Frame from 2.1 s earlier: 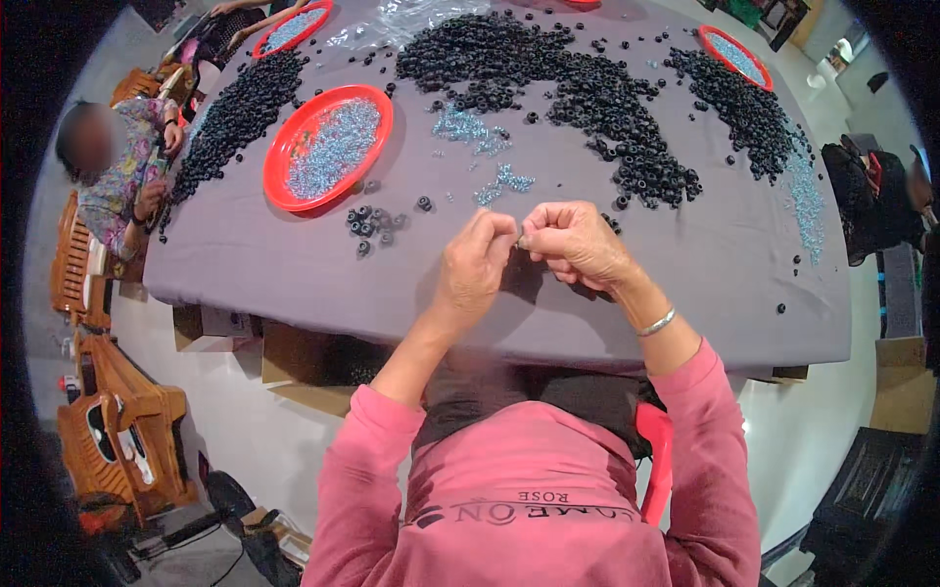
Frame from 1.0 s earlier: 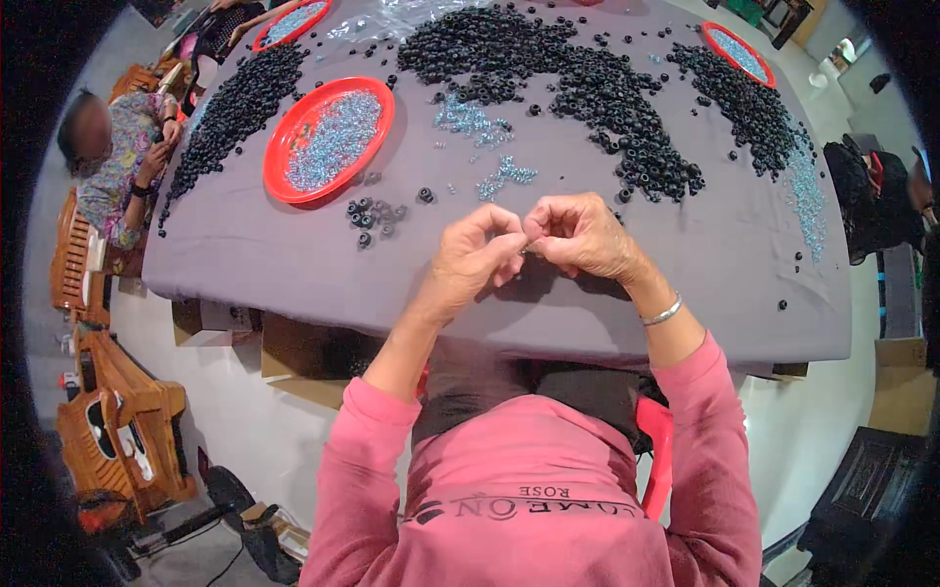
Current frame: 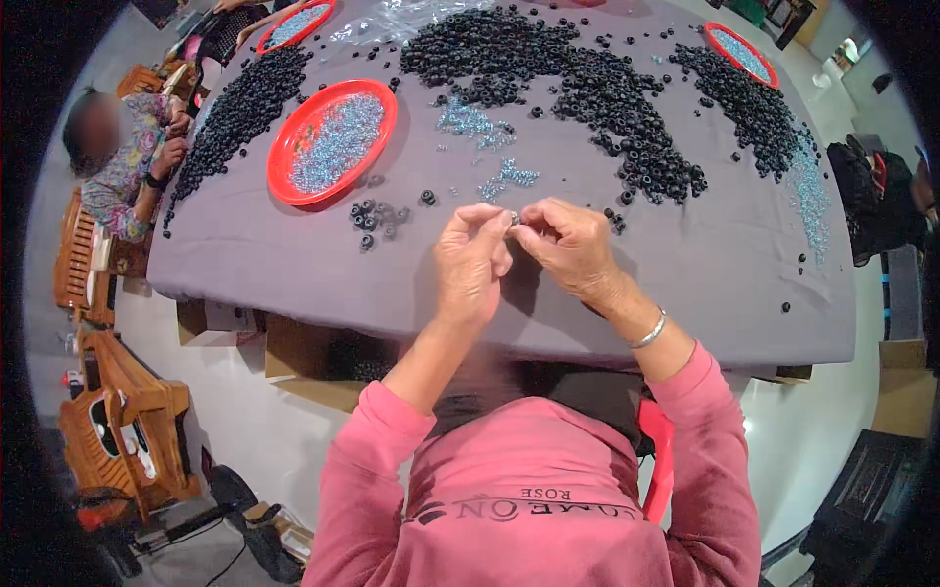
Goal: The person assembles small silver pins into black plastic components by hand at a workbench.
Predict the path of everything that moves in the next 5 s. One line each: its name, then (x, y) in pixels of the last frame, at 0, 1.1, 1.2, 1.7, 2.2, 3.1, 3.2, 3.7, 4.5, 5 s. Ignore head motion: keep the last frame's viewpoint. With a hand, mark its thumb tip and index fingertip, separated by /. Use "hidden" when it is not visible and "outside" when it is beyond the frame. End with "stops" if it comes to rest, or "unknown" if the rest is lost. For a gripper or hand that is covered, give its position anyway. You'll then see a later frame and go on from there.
small grey plastic component with silver pin: (514, 220) (521, 209) (522, 210) (522, 212) (520, 213) (525, 223) (525, 224) (528, 230) (512, 242) (512, 241)
left hand: (503, 215)/(492, 212) (507, 213)/(501, 207) (507, 212)/(500, 206) (506, 213)/(500, 208) (513, 221)/(512, 218) (525, 232)/(526, 229) (525, 234)/(525, 230) (522, 237)/(519, 233) (508, 228)/(508, 220) (510, 231)/(508, 227)
right hand: (520, 227)/(528, 218) (538, 202)/(535, 219) (541, 198)/(537, 213) (531, 218)/(531, 206) (532, 214)/(529, 226) (538, 215)/(544, 236) (538, 219)/(553, 245) (536, 229)/(554, 252) (528, 238)/(527, 242) (535, 239)/(529, 231)

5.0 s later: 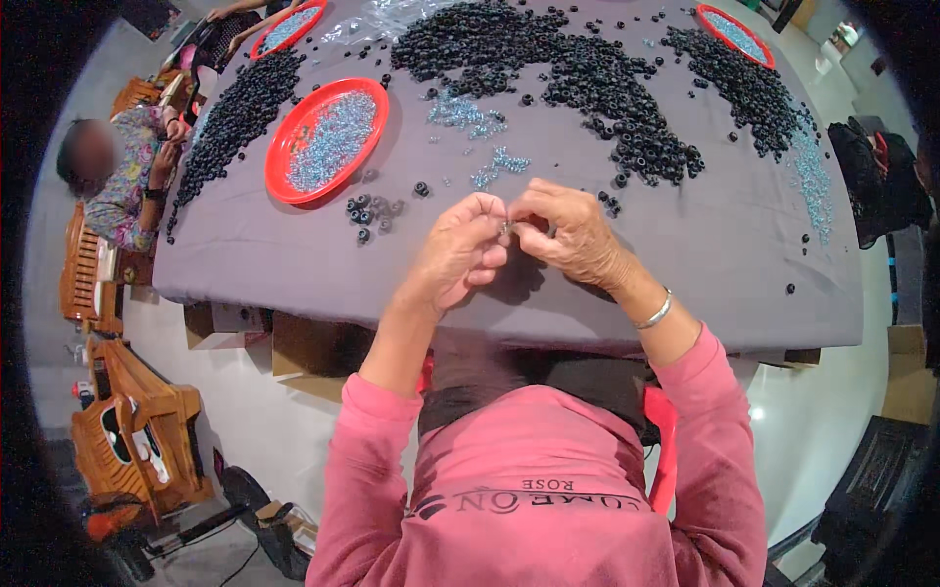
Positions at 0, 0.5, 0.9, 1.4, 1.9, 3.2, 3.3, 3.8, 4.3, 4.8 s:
small grey plastic component with silver pin: (505, 227) (506, 223) (513, 217) (513, 221) (519, 218) (522, 219) (522, 219) (521, 224) (521, 247) (520, 247)
left hand: (503, 217)/(501, 214) (498, 212)/(497, 204) (506, 214)/(508, 205) (504, 218)/(504, 208) (508, 220)/(509, 206) (510, 222)/(512, 194) (512, 220)/(514, 193) (513, 223)/(514, 191) (513, 247)/(522, 211) (516, 238)/(528, 222)
right hand: (529, 224)/(522, 216) (527, 226)/(525, 220) (532, 221)/(536, 216) (534, 223)/(535, 223) (535, 219)/(535, 225) (535, 211)/(543, 223) (533, 209)/(540, 222) (533, 212)/(532, 220) (541, 239)/(537, 239) (536, 245)/(536, 246)

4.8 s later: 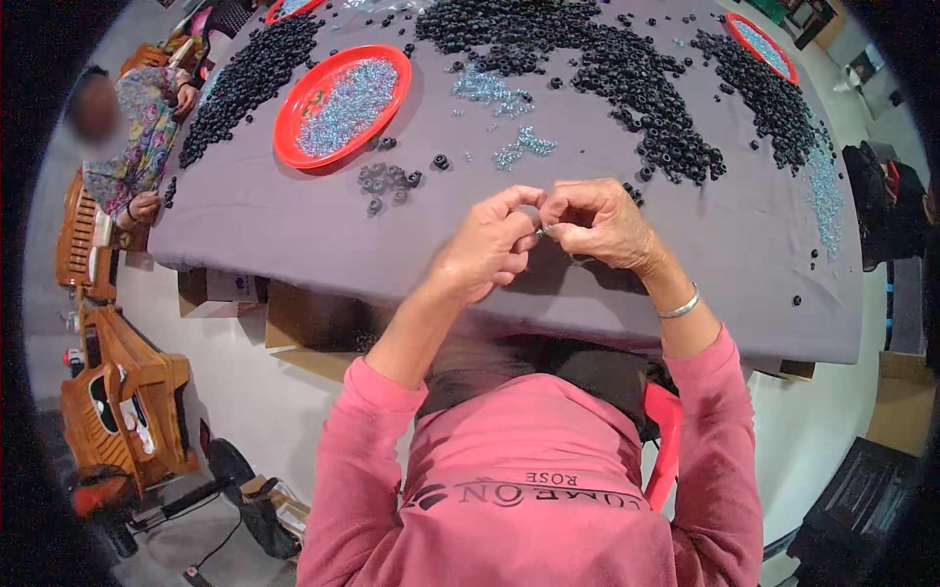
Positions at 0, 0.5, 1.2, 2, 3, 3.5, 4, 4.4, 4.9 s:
small grey plastic component with silver pin: (540, 230) (533, 228) (527, 215) (535, 211) (547, 197) (553, 201) (554, 193) (550, 197) (555, 201)
left hand: (537, 220)/(550, 205) (530, 218)/(543, 209) (523, 196)/(525, 200) (523, 185)/(530, 180) (549, 206)/(549, 184) (541, 207)/(544, 203) (538, 198)/(548, 192) (550, 208)/(553, 182) (543, 206)/(549, 200)
right hand: (557, 229)/(558, 230) (552, 229)/(551, 226) (546, 217)/(539, 210) (547, 206)/(547, 212) (556, 188)/(559, 197) (558, 192)/(560, 197) (562, 188)/(563, 194) (559, 188)/(561, 197) (561, 196)/(561, 200)

